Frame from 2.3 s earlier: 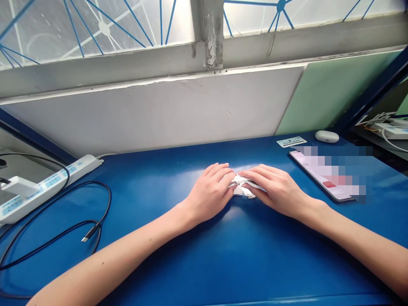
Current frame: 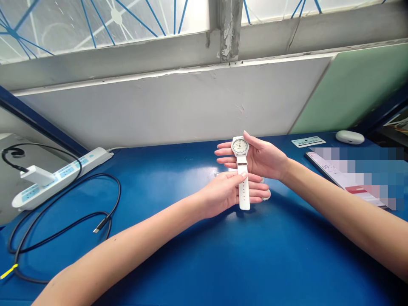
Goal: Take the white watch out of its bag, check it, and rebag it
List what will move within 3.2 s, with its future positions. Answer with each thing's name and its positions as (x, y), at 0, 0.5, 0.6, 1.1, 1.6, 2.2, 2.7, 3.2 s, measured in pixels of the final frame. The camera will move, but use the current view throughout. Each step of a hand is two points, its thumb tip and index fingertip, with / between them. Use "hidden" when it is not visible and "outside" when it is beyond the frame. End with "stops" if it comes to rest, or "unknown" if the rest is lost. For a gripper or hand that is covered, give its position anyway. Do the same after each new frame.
white wristwatch: (242, 167) (242, 165) (243, 165) (241, 165) (241, 166) (243, 165) (245, 160) (251, 151)
left hand: (253, 171)/(262, 181) (252, 170)/(264, 180) (253, 170)/(263, 180) (248, 170)/(259, 182) (248, 170)/(259, 183) (251, 169)/(263, 180) (255, 173)/(262, 181) (289, 266)/(287, 190)
right hand: (242, 132)/(221, 148) (240, 133)/(220, 141) (237, 139)/(219, 143) (240, 132)/(221, 146) (242, 137)/(221, 146) (237, 140)/(224, 147) (238, 139)/(224, 138) (257, 114)/(235, 129)

